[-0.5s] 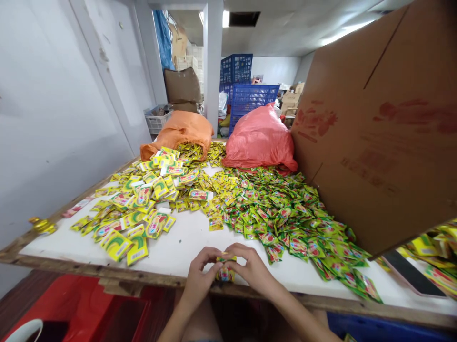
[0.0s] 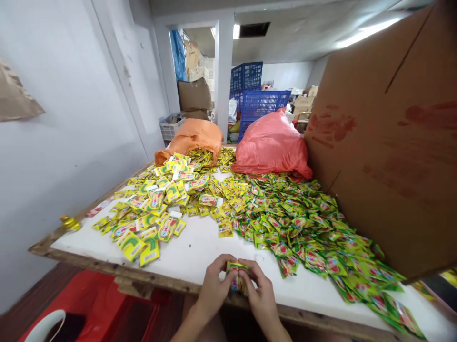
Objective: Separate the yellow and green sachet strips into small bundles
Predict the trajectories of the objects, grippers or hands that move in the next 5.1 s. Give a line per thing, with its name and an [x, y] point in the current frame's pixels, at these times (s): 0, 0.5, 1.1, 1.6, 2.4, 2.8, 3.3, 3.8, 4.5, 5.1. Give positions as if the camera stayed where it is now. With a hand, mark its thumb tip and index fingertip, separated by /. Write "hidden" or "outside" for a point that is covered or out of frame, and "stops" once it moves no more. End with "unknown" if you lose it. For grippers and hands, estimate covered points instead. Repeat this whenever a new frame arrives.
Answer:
yellow printed pouch: [167, 228] [168, 228] [196, 251] [209, 254] [227, 265] [236, 271] [235, 272] [237, 275] [247, 276] [247, 276]
bunch of yellow and green sachets: [226, 229] [226, 229] [227, 235] [283, 249] [258, 282] [244, 251] [242, 252] [240, 252] hidden hidden
left hand: [237, 272]/[240, 263] [178, 231]/[169, 223] [204, 253]/[199, 246] [214, 254]/[210, 248] [237, 266]/[234, 262] [245, 271]/[244, 264] [244, 267]/[243, 262] [245, 262]/[244, 254] [256, 268]/[250, 254] [245, 262]/[246, 254]

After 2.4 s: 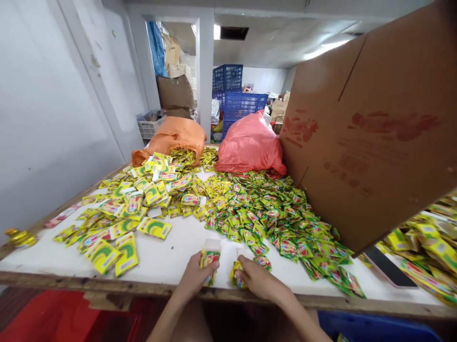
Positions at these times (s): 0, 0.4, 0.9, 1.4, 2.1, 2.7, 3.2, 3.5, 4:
yellow printed pouch: [209, 263] [217, 267] [217, 269] [219, 271] [228, 270] stops
bunch of yellow and green sachets: [239, 275] [225, 247] [223, 248] [221, 249] hidden hidden hidden hidden hidden
left hand: [219, 263]/[216, 259] [227, 266]/[225, 260] [225, 263]/[225, 258] [226, 258]/[226, 250] [236, 262]/[231, 250] [226, 258]/[227, 250] [227, 258]/[230, 257] stops
right hand: [239, 271]/[238, 269] [228, 241]/[226, 234] [233, 248]/[222, 244] [225, 246]/[222, 246] [236, 256]/[235, 250] [236, 254]/[231, 250] [235, 259]/[230, 257] stops

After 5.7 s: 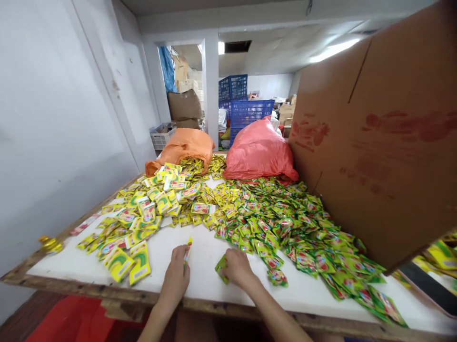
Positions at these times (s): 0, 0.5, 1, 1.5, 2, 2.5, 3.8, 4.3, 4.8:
yellow printed pouch: [187, 252] [178, 253] [197, 257] [217, 261] [221, 275] [218, 277] [234, 286] [234, 289] [234, 290]
bunch of green and yellow sachets: [223, 268] [210, 223] [224, 286] [232, 235] [227, 250] [223, 251] [234, 262] [235, 267] [231, 266]
left hand: [184, 262]/[189, 246] [176, 251]/[175, 246] [199, 255]/[201, 247] [225, 266]/[221, 262] [226, 270]/[226, 269] [222, 267]/[224, 260] [236, 269]/[233, 268] [236, 279]/[233, 268] [236, 279]/[232, 266]
right hand: [222, 271]/[226, 262] [206, 223]/[204, 223] [229, 293]/[224, 288] [234, 241]/[234, 233] [231, 254]/[224, 249] [223, 255]/[219, 251] [241, 263]/[239, 260] [243, 272]/[240, 266] [240, 267]/[234, 266]

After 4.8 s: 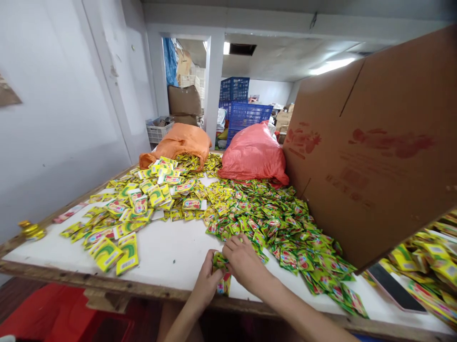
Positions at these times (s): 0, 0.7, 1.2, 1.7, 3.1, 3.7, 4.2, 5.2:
yellow printed pouch: [193, 204] [193, 204] [193, 204] [193, 204] [188, 213] [173, 250] [192, 261] [213, 272]
bunch of yellow and green sachets: hidden hidden hidden hidden hidden hidden [217, 232] [232, 242]
left hand: [224, 272]/[221, 260] [227, 275]/[220, 254] [222, 268]/[222, 266] [219, 267]/[222, 262] [195, 223]/[200, 215] [176, 236]/[181, 239] [196, 250]/[194, 250] [225, 270]/[222, 269]
right hand: [229, 261]/[223, 260] [225, 280]/[219, 270] [230, 265]/[223, 265] [230, 268]/[224, 264] [260, 280]/[256, 276] [193, 266]/[201, 253] [218, 240]/[220, 235] [234, 245]/[229, 237]

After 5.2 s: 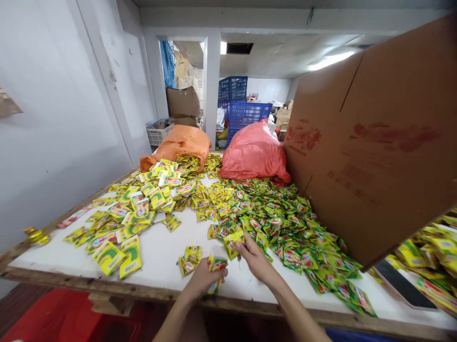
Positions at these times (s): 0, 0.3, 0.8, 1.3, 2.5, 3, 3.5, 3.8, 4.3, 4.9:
yellow printed pouch: [216, 274] [219, 275] [220, 279] [229, 279] stops
bunch of yellow and green sachets: [233, 243] [225, 250] [223, 254] [231, 259] hidden hidden hidden hidden hidden hidden
left hand: [228, 271]/[225, 270] [229, 274]/[227, 270] [232, 268]/[231, 257] [240, 277]/[239, 263] [236, 273]/[235, 261] [230, 273]/[230, 268] [228, 270]/[232, 267] [230, 265]/[233, 265] stops
right hand: [236, 246]/[231, 238] [231, 252]/[225, 245] [231, 251]/[226, 244] [237, 252]/[233, 257] [231, 265]/[231, 262] [239, 266]/[234, 267] [238, 272]/[233, 268] [238, 267]/[234, 264] [237, 270]/[233, 265] [236, 272]/[233, 263]

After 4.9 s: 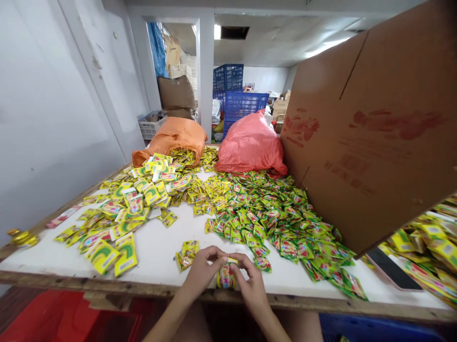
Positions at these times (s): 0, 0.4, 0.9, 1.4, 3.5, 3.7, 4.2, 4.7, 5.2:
yellow printed pouch: hidden hidden hidden hidden [108, 209] [108, 209] [135, 223] [169, 239] [211, 260]
small yellow sachets: [189, 252] [189, 252] [189, 252] [189, 252] [189, 252] [189, 252] [191, 253] [266, 246] [254, 248]
left hand: [226, 259]/[229, 260] [224, 265]/[229, 259] [223, 267]/[217, 252] [222, 265]/[218, 252] [146, 215]/[133, 209] [150, 212]/[136, 206] unknown
right hand: [233, 265]/[230, 257] [232, 264]/[228, 261] [225, 258]/[224, 261] [225, 265]/[222, 265] [245, 282]/[242, 273] [219, 267]/[215, 264] [192, 255]/[189, 247] [265, 243]/[264, 243] [255, 248]/[252, 249]

